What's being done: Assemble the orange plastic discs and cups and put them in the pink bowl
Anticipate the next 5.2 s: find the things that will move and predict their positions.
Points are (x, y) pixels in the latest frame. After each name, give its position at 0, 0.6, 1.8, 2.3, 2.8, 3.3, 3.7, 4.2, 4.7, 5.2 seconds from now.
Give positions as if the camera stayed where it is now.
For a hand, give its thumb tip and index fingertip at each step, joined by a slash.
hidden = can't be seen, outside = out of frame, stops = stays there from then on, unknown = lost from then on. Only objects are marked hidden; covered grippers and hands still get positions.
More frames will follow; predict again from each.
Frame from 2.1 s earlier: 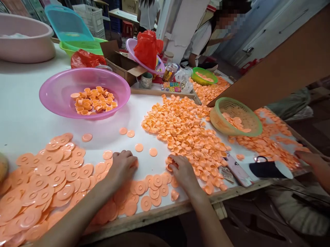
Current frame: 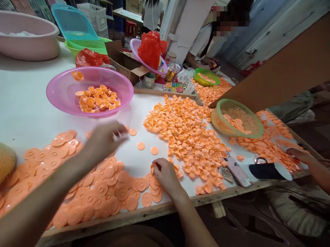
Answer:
small orange cup: (153, 167) (145, 158) hidden hidden hidden hidden hidden hidden hidden hidden
small orange cup: hidden hidden (170, 158) (148, 160) (140, 157) (140, 155) hidden hidden hidden hidden
small orange cup: hidden hidden hidden hidden hidden hidden (173, 169) (175, 163) (148, 158) (143, 158)
orange plastic disc: hidden hidden hidden hidden hidden hidden hidden (157, 177) (144, 159) (142, 157)
left hand: (125, 137)/(125, 135) (138, 161)/(139, 157) (118, 134)/(116, 127) (137, 163)/(139, 157) (137, 157)/(140, 156) (137, 155)/(137, 159) (116, 107)/(109, 100) (154, 169)/(156, 171) (143, 160)/(143, 159) (141, 159)/(145, 157)
right hand: (157, 166)/(151, 165) (146, 157)/(146, 159) (172, 158)/(172, 160) (150, 157)/(150, 159) (144, 157)/(144, 158) (143, 155)/(141, 158) (179, 168)/(178, 162) (178, 161)/(174, 163) (151, 157)/(150, 159) (148, 158)/(148, 160)

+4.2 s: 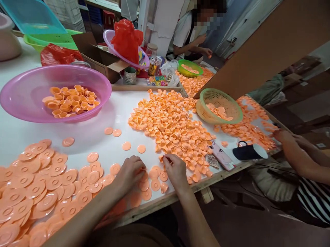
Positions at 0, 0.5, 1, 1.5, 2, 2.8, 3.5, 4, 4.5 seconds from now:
small orange cup: (162, 159) (134, 158) (129, 159) (129, 156) (32, 84) hidden hidden hidden hidden
orange plastic disc: (144, 176) (130, 159) (128, 158) (93, 131) (30, 83) hidden hidden hidden hidden
small orange cup: hidden hidden hidden hidden (161, 162) (138, 158) (134, 157) (129, 162) (44, 92)
orange plastic disc: hidden hidden hidden hidden hidden (135, 162) (133, 157) (130, 160) (45, 89)
left hand: (141, 168)/(143, 169) (129, 160)/(130, 159) (127, 160)/(131, 157) (128, 158)/(130, 161) (82, 115)/(74, 105) (133, 162)/(135, 160) (134, 158)/(134, 163) (129, 158)/(127, 160) (54, 96)/(50, 95)
right hand: (164, 157)/(161, 159) (137, 156)/(136, 158) (134, 158)/(133, 160) (132, 157)/(131, 161) (162, 159)/(160, 158) (141, 155)/(139, 158) (138, 157)/(136, 164) (163, 163)/(162, 159) (156, 164)/(155, 167)

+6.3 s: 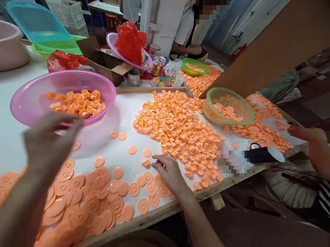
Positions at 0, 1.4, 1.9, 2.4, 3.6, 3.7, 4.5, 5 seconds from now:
small orange cup: hidden hidden hidden (176, 160) (140, 165) (139, 165) (137, 165) (52, 92)
left hand: (86, 121)/(82, 117) (143, 165)/(144, 168) (139, 159)/(139, 165) (128, 144)/(127, 143) (135, 167)/(137, 165) (135, 166)/(136, 166) (132, 158)/(133, 164) (105, 125)/(103, 121)
right hand: (154, 162)/(150, 157) (150, 164)/(149, 168) (152, 157)/(152, 161) (172, 157)/(174, 160) (144, 163)/(144, 166) (142, 162)/(142, 165) (144, 158)/(143, 163) (159, 159)/(159, 161)

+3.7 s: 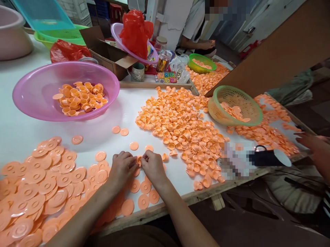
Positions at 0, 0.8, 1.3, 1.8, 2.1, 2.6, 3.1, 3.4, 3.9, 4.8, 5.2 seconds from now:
small orange cup: (140, 161) (138, 161) (54, 82) hidden hidden hidden hidden hidden hidden hidden hidden
small orange cup: hidden hidden (158, 159) (145, 159) (147, 155) (147, 160) (145, 169) (147, 173) (146, 175) hidden hidden
orange plastic disc: hidden hidden hidden (144, 157) (145, 157) (146, 157) (147, 167) (148, 168) (144, 172) hidden hidden
small orange cup: hidden hidden hidden hidden hidden hidden hidden hidden hidden (174, 159) (162, 167)
left hand: (136, 163)/(137, 163) (134, 155)/(134, 160) (108, 120)/(106, 116) (140, 158)/(144, 160) (145, 159)/(146, 162) (145, 158)/(145, 160) (144, 168)/(143, 163) (144, 174)/(148, 168) (149, 179)/(151, 175) (156, 166)/(159, 161) (158, 168)/(161, 167)
right hand: (144, 159)/(143, 162) (146, 155)/(145, 160) (161, 157)/(160, 159) (151, 158)/(150, 160) (151, 157)/(149, 160) (152, 156)/(150, 159) (144, 175)/(143, 164) (150, 176)/(147, 165) (149, 178)/(145, 170) (175, 157)/(172, 157) (166, 166)/(166, 169)

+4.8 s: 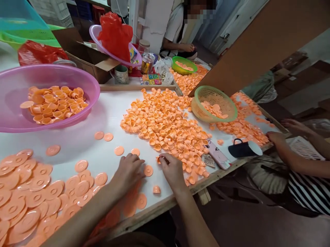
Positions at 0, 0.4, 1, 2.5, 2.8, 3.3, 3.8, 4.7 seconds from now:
small orange cup: (159, 160) (148, 169) (149, 166) hidden hidden hidden hidden hidden
small orange cup: (156, 190) (156, 190) hidden (155, 192) (151, 181) (139, 173) (139, 169) hidden
orange plastic disc: hidden hidden hidden hidden (141, 179) (137, 174) (138, 169) hidden
left hand: (142, 169)/(144, 163) (144, 170)/(147, 169) (148, 167)/(149, 170) unknown
right hand: (160, 158)/(157, 158) (152, 167)/(152, 171) (151, 166)/(150, 171) (161, 191)/(153, 187) (154, 178)/(153, 179) (142, 170)/(143, 173) (140, 170)/(141, 175) (155, 149)/(154, 147)

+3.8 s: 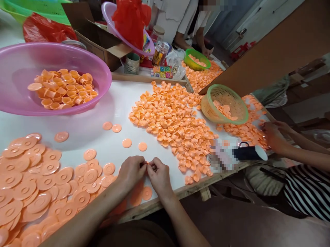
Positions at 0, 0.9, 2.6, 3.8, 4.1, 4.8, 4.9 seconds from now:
small orange cup: hidden hidden (176, 150) (150, 165) (149, 164) hidden hidden
small orange cup: hidden hidden hidden hidden hidden (180, 171) (173, 170)
orange plastic disc: hidden hidden hidden hidden hidden (129, 185) (139, 175)
left hand: (144, 164)/(144, 170) (128, 166)/(130, 165) unknown
right hand: (148, 164)/(149, 169) (164, 145)/(162, 143) (179, 149)/(176, 147) (152, 165)/(152, 170) (151, 164)/(151, 167) (179, 168)/(181, 175) (173, 169)/(176, 173)

